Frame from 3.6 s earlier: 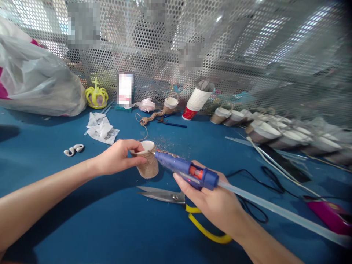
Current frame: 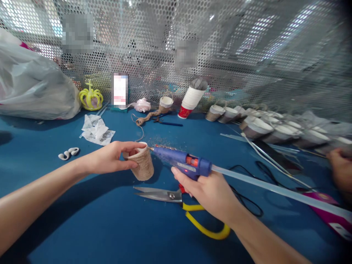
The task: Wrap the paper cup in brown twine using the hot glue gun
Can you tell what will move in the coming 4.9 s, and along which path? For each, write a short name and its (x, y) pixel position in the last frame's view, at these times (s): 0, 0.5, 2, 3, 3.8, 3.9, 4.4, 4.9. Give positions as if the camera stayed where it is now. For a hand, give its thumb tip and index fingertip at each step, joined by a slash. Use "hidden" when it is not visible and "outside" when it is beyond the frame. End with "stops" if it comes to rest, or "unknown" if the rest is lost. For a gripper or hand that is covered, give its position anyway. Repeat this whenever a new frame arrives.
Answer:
blue hot glue gun: (183, 162) (184, 162) (175, 173) (183, 164) (190, 138) (186, 136) (172, 139) (174, 138)
right hand: (175, 168)/(185, 186) (175, 169)/(184, 186) (168, 178)/(169, 177) (173, 170)/(182, 187) (181, 140)/(185, 148) (179, 135)/(185, 146) (170, 137)/(172, 142) (151, 148)/(147, 145)

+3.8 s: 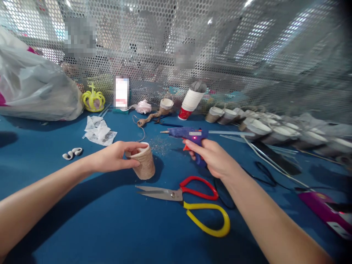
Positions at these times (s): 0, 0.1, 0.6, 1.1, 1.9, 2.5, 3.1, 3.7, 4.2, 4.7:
blue hot glue gun: (190, 138) (186, 136) (173, 140) stops
left hand: (140, 163)/(148, 146) (139, 163)/(147, 146) (138, 162)/(148, 146) (135, 162)/(148, 147) (136, 162)/(147, 147) (138, 164)/(149, 152) (138, 164)/(148, 152) (137, 163)/(149, 152) (137, 164)/(148, 155) (133, 161)/(143, 156)
right hand: (182, 140)/(186, 148) (180, 135)/(185, 146) (171, 137)/(173, 142) (153, 148)/(148, 146) (159, 150)/(158, 153) (151, 148)/(152, 153) (153, 148)/(152, 152) (154, 147)/(154, 149) (152, 148)/(153, 150) (151, 151)/(146, 151)

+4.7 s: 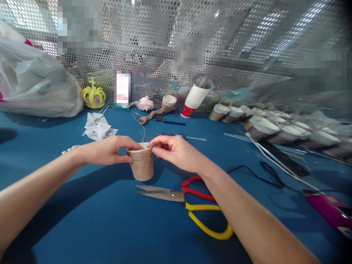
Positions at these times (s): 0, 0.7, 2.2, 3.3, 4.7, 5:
twine-wrapped paper cup: (142, 163) (140, 165) (138, 166) (147, 160) (147, 158) (147, 157)
blue hot glue gun: (176, 136) (176, 136) (176, 136) (178, 139) (194, 153) (189, 162)
left hand: (134, 160)/(144, 155) (142, 163)/(141, 159) (140, 158)/(137, 161) (144, 152)/(140, 156) stops
right hand: (153, 149)/(148, 149) (150, 152)/(141, 151) (154, 146)/(145, 143) (177, 142)/(180, 138) (181, 162)/(182, 173) (174, 170)/(184, 183)

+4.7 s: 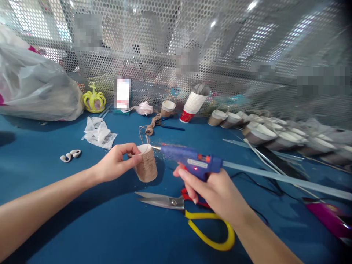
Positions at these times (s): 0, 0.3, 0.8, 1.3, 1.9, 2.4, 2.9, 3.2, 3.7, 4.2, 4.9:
blue hot glue gun: (193, 160) (188, 169) (185, 172) (187, 169) (188, 165) (190, 164) (190, 163) (190, 165) (186, 170) (185, 171) (189, 161)
right hand: (180, 169)/(181, 180) (173, 177)/(182, 190) (173, 180)/(178, 189) (175, 176)/(183, 192) (177, 174)/(185, 188) (176, 171)/(185, 188) (177, 172)/(182, 185) (177, 173)/(184, 189) (174, 178)/(180, 192) (172, 179)/(179, 193) (176, 169)/(186, 183)

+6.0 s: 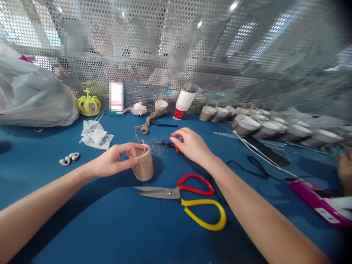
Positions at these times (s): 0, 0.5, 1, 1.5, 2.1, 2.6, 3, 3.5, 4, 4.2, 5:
left hand: (139, 159)/(133, 163) (138, 159)/(133, 163) (136, 158)/(132, 162) (136, 155)/(131, 159) (136, 156)/(134, 159) (134, 157)/(131, 161) (133, 155)/(132, 160) (133, 161)/(135, 154) (140, 159)/(134, 160) (139, 160)/(134, 160) (141, 162)/(139, 160)
right hand: (171, 139)/(171, 140) (145, 142)/(142, 145) (153, 146)/(142, 149) (152, 149)/(152, 152) (153, 151)/(155, 150) (151, 151)/(146, 150) (151, 150)/(145, 151) (150, 151)/(144, 152) (148, 154)/(141, 153) (148, 153)/(142, 153) (146, 156)/(142, 159)

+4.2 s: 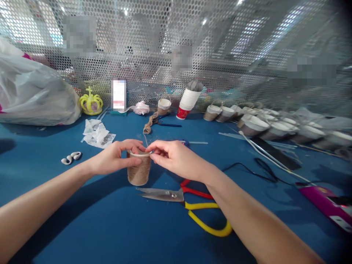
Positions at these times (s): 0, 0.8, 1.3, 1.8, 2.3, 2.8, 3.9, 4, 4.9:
twine-wrapped paper cup: (139, 166) (141, 168) (140, 169) (141, 168) (142, 164) (138, 156) (143, 159) stops
blue hot glue gun: (185, 144) (185, 144) (185, 144) (185, 144) (185, 144) hidden (195, 146) (188, 151) (178, 165)
left hand: (142, 161)/(136, 161) (144, 164)/(141, 161) (141, 161)/(139, 161) (141, 162)/(140, 162) (140, 157)/(138, 159) (137, 152)/(135, 154) (140, 154)/(137, 157) stops
right hand: (151, 155)/(145, 154) (149, 157)/(145, 161) (147, 157)/(141, 158) (148, 159)/(142, 160) (153, 163)/(149, 156) (163, 143)/(160, 142) (179, 156)/(178, 158) (174, 163)/(170, 164) (171, 170)/(169, 173)

